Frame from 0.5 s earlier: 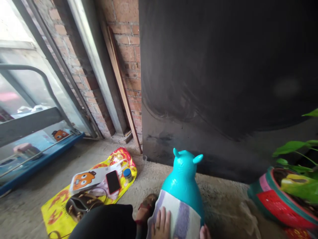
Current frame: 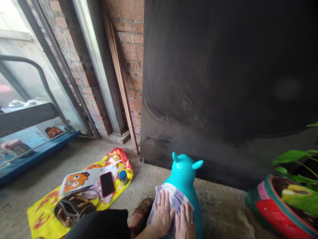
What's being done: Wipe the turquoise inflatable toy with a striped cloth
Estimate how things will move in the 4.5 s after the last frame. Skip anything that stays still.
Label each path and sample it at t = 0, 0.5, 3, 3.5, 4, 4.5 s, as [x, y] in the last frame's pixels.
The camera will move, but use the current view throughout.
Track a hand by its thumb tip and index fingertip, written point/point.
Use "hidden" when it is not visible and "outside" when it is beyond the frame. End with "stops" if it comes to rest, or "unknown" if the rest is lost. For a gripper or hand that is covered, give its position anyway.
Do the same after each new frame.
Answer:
purple and white striped cloth: [173, 206] [173, 202] [170, 198] [175, 208] stops
left hand: [172, 208]/[167, 193] [173, 202]/[168, 188] unknown
right hand: [176, 217]/[179, 209] [176, 212]/[181, 201] [183, 191]/[185, 186] [183, 228]/[182, 206] [182, 231]/[181, 207] [184, 228]/[180, 207]

